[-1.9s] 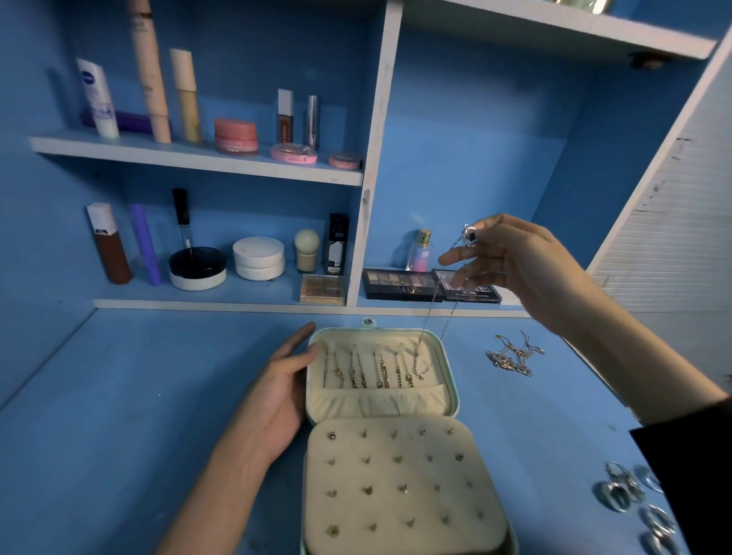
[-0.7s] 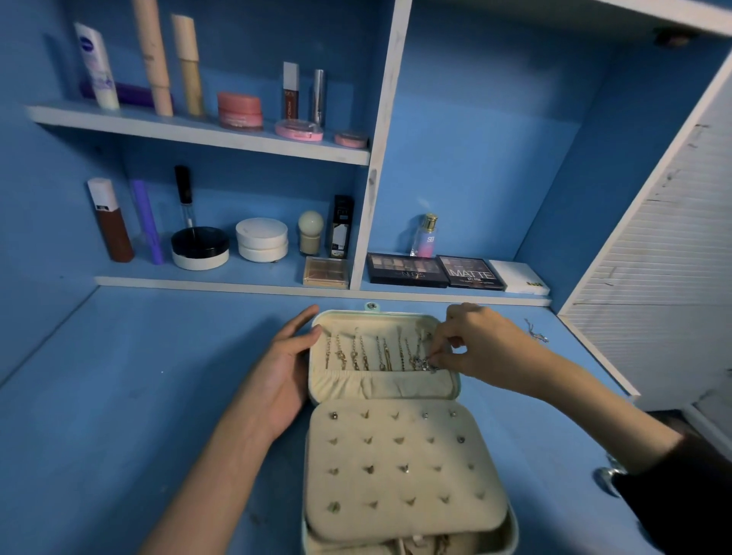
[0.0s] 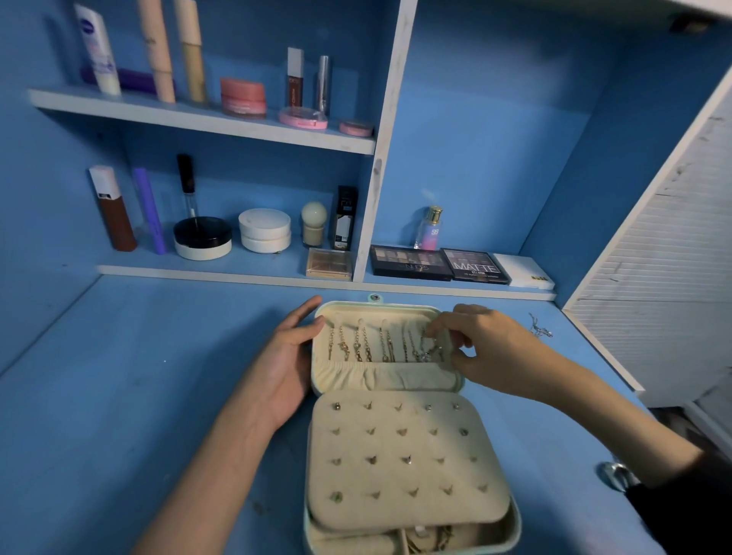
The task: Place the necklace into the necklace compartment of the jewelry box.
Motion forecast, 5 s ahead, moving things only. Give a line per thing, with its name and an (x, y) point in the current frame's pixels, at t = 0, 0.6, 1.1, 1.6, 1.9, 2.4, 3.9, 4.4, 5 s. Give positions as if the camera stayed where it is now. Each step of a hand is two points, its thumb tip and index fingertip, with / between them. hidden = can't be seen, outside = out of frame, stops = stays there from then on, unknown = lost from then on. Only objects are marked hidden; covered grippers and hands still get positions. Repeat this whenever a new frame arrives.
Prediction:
right hand: (444, 346)/(421, 336) (424, 366)/(423, 366) (437, 366)/(439, 369) (434, 368)/(437, 371) (437, 368)/(439, 372) (435, 368)/(435, 371) (437, 370)/(439, 372) (467, 319)/(457, 317) (509, 345)/(506, 342)

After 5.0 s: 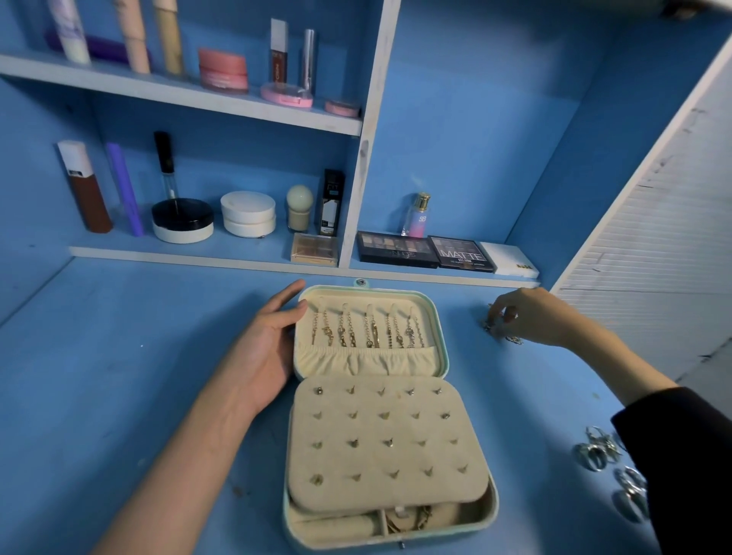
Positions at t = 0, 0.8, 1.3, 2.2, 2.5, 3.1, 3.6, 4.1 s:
silver heart pendant necklace: (501, 332) (500, 320) (503, 248) (366, 244) (377, 248) (372, 255) (333, 280) (332, 314)
right hand: (493, 331)/(489, 328) (497, 303)/(493, 309) (536, 202)/(532, 205) (411, 170)/(410, 180) (390, 166)/(388, 174) (379, 173)/(380, 186) (337, 199)/(341, 210) (348, 258)/(348, 269)

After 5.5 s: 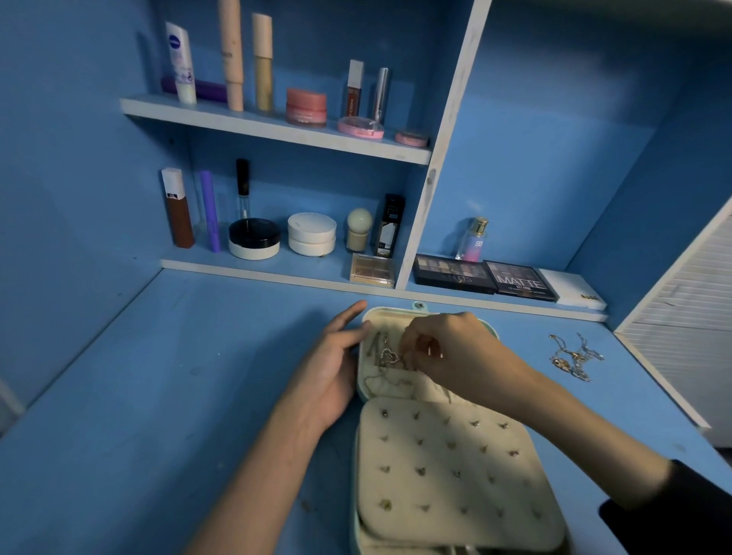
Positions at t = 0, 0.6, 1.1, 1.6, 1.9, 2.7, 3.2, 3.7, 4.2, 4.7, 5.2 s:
right hand: (408, 346)/(394, 349) (421, 383)/(393, 371) (408, 391)/(404, 399) (411, 388)/(416, 395) (399, 347)/(393, 342) (409, 356)/(381, 366) (408, 352)/(374, 341) (409, 359)/(384, 372) (380, 349)/(374, 349) (408, 355)/(381, 366) (412, 358)/(384, 366)

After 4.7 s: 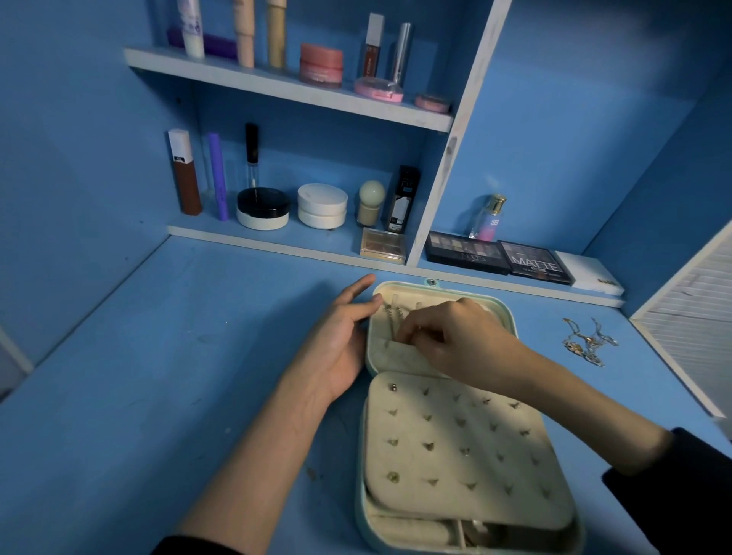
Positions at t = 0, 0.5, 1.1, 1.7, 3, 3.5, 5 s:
thin gold chain necklace: (578, 346) (578, 346) (578, 346) (578, 346) (582, 346) (594, 334) (571, 259)
right hand: (419, 331)/(390, 340) (423, 334)/(394, 341) (386, 339)/(382, 341) (414, 324)/(388, 334) (566, 350)/(580, 351) (583, 308)/(598, 310) (550, 164)/(566, 171)

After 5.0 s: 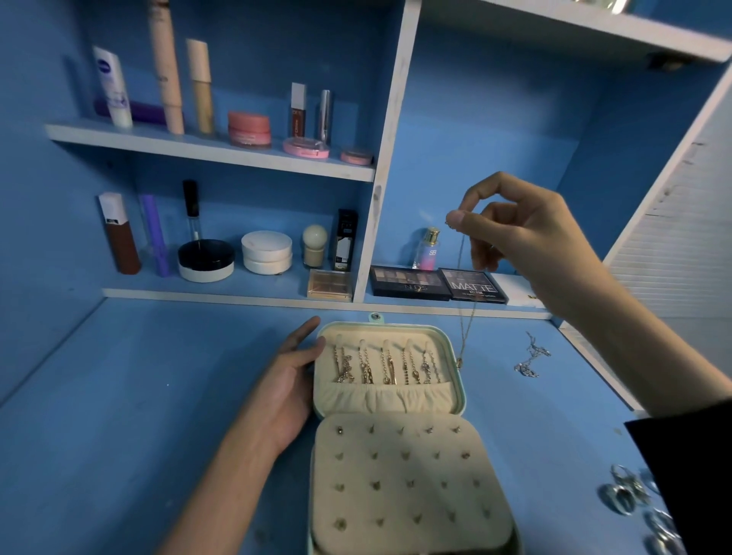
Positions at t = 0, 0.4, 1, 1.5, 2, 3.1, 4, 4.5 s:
thin gold chain necklace: (467, 298) (459, 276) (378, 317) (376, 353) (371, 373) (363, 367) (366, 373) (363, 366)
right hand: (449, 213)/(463, 218) (463, 160)/(481, 167) (368, 212)/(383, 216) (375, 270)/(392, 276) (361, 353)/(365, 354) (373, 382)/(373, 382) (388, 367)/(374, 374) (370, 362)/(369, 365)

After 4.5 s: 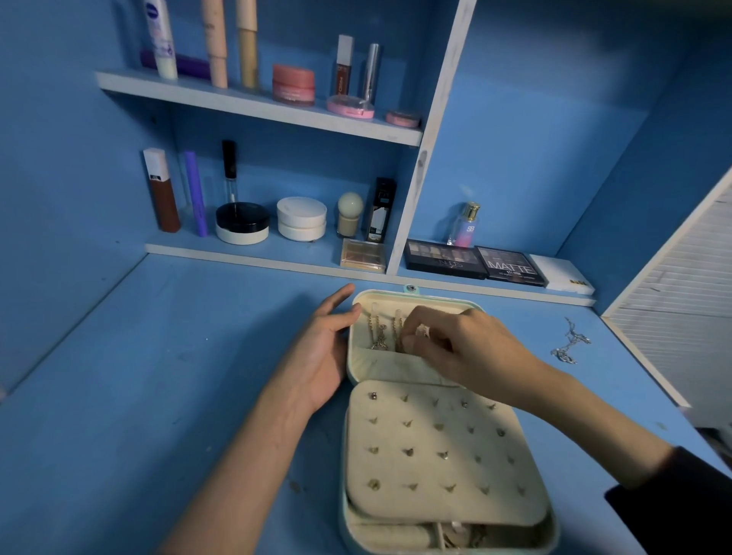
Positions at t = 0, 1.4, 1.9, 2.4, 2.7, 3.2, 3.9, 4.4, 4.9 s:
right hand: (406, 332)/(404, 335) (432, 342)/(411, 357) (429, 342)/(407, 353) (429, 342)/(395, 346) (406, 334)/(370, 312) (407, 336)/(370, 321) (410, 344)/(368, 334) (410, 343)/(357, 339) (410, 351)/(374, 356)

